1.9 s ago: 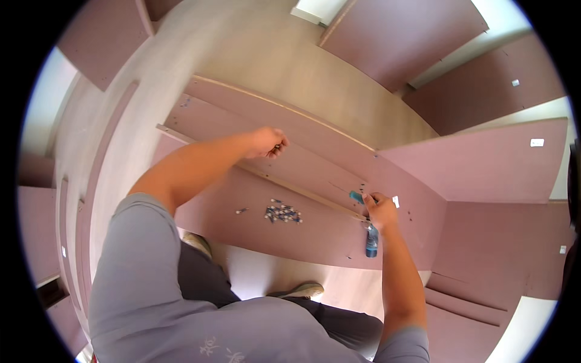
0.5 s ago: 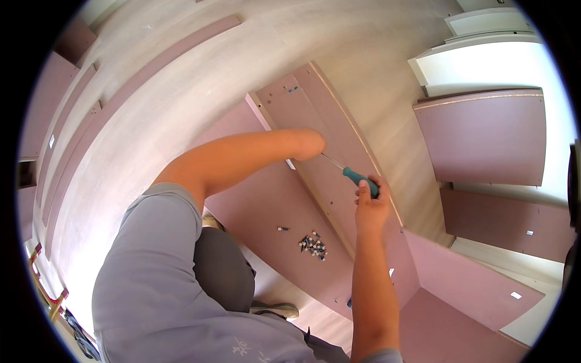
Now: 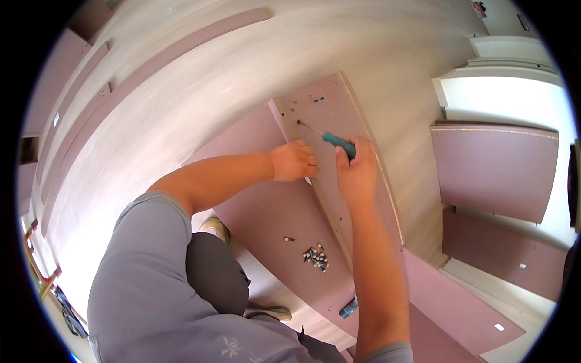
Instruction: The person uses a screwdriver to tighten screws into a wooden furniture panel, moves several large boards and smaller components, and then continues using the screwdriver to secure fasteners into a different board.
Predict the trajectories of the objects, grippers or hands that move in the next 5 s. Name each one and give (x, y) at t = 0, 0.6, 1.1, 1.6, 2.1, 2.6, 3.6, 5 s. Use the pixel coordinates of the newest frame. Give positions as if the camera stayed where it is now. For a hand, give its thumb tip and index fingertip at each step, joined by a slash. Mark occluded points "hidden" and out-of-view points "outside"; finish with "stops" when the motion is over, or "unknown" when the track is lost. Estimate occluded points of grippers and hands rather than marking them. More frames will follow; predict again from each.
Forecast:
teal-handled screwdriver: (329, 138) (309, 108) (306, 117) (320, 140) (322, 287) (324, 280) stops
narrow mauve L-shaped panel with side strip: (325, 186) (335, 191) (336, 191) (336, 196) (333, 200) (334, 201) (329, 212) (332, 206)
left hand: (304, 174)/(310, 172) (310, 175)/(314, 173) (310, 179)/(312, 176) (307, 179)/(311, 176) (300, 183)/(305, 177) (280, 214)/(285, 214) (293, 209)/(315, 202) (316, 213)/(319, 202)
right hand: (341, 150)/(348, 139) (315, 102)/(329, 102) (312, 126)/(328, 126) (331, 147)/(333, 161) (318, 295)/(325, 289) (315, 288)/(326, 285) (293, 336)/(303, 320) (301, 333)/(310, 319)

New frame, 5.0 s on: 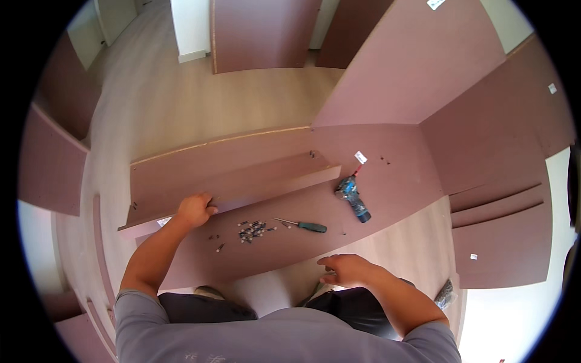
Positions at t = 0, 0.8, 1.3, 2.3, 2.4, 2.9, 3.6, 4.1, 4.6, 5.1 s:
narrow mauve L-shaped panel with side strip: (234, 191) (228, 172) (222, 197) (235, 172) (236, 175) (274, 174) hidden hidden hidden hidden
left hand: (214, 210)/(209, 203) (215, 188)/(201, 170) (229, 202)/(217, 184) (214, 201)/(206, 178) (213, 204)/(205, 184) (184, 219)/(181, 176) unknown
right hand: (324, 280)/(322, 262) (323, 273)/(320, 258) (332, 276)/(327, 260) (323, 278)/(318, 261) (319, 278)/(317, 262) (305, 278)/(306, 264) unknown

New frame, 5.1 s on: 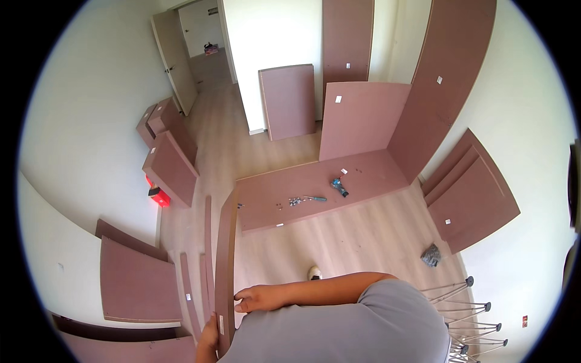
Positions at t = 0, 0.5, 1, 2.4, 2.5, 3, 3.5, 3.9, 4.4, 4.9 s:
narrow mauve L-shaped panel with side strip: (225, 268) (249, 232) (260, 206) (144, 228) (129, 221) (143, 253) (132, 285) (129, 261) (137, 249) (127, 236)
left hand: (211, 313)/(226, 317) (215, 268)/(214, 278) (246, 235)/(225, 225) (149, 251)/(139, 250) (144, 243)/(136, 242) (146, 219)/(143, 217) (151, 211)/(145, 206) (141, 296)/(140, 300) (124, 263)/(118, 256) (122, 240)/(118, 233)
right hand: (237, 309)/(238, 303) (261, 264)/(256, 269) (280, 216)/(269, 216) (129, 191)/(117, 178) (128, 185)/(115, 175) (119, 221)/(112, 224) (138, 272)/(125, 280) (137, 242)/(126, 242) (152, 240)/(146, 241) (139, 229)/(133, 230)

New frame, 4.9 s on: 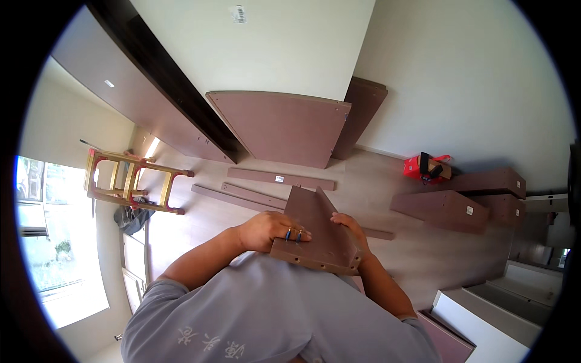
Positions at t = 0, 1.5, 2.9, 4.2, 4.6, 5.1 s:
narrow mauve L-shaped panel with side strip: (313, 231) (318, 214) (332, 200) (327, 201) (340, 202) (379, 219)
wide mauve board: (281, 127) (281, 127) (281, 127) (280, 154) (283, 153) (289, 152)
left hand: (291, 249)/(308, 239) (297, 225)/(306, 218) (310, 212)/(320, 192) (265, 146)/(268, 141) (265, 147)/(270, 140) (271, 142)/(270, 137)
right hand: (332, 238)/(335, 221) (329, 231)/(338, 215) (346, 203)/(353, 201) (342, 221)/(343, 221) (357, 219)/(363, 218) (394, 235)/(396, 230)

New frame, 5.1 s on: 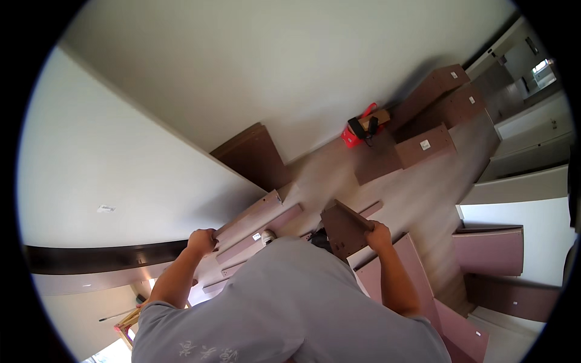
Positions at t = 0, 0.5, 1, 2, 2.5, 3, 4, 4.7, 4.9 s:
narrow mauve L-shaped panel with side strip: (345, 229) (386, 234) (448, 268) (493, 299) (495, 303) (488, 308) (487, 307) (493, 300) (495, 293)
wide mauve board: (241, 225) (271, 220) (351, 211) (481, 220) (496, 240) (498, 256) (500, 258) (501, 252) (501, 252)
left hand: (217, 242)/(214, 237) (249, 234)/(242, 229) (334, 229)/(328, 218) (492, 219)/(491, 211) (507, 236)/(508, 231) (509, 252)/(509, 248) (513, 253)/(514, 251) (500, 249)/(504, 247) (487, 239)/(486, 234)
right hand: (367, 232)/(367, 225) (405, 239)/(404, 233) (465, 281)/(468, 272) (491, 317)/(493, 315) (491, 319)/(492, 320) (484, 324)/(484, 323) (483, 322)/(484, 321) (492, 311)/(492, 310) (494, 304)/(494, 303)

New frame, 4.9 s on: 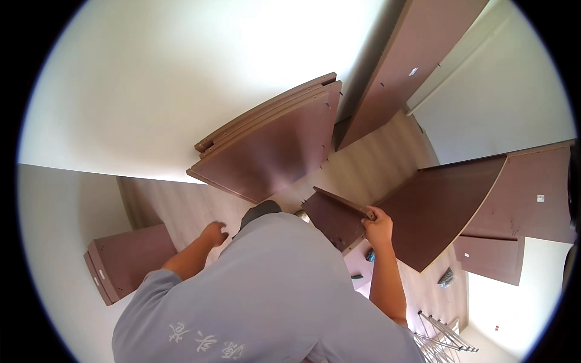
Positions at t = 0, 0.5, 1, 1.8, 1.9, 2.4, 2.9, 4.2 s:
narrow mauve L-shaped panel with side strip: (338, 218) (316, 201) (310, 184) (318, 192) (319, 195) (325, 201) (294, 201) (278, 163)
left hand: (226, 234)/(224, 225) (209, 247)/(207, 243) (206, 252)/(205, 249) (212, 202)/(214, 197) (205, 204)/(207, 199) (181, 219)/(183, 216) (182, 223)/(184, 221) (191, 214)/(192, 213)
right hand: (364, 221)/(368, 208) (335, 193)/(337, 185) (322, 170)/(328, 166) (327, 206)/(330, 208) (324, 207)/(325, 211) (331, 218)/(336, 219) (301, 203)/(297, 195) (289, 293)/(292, 292)

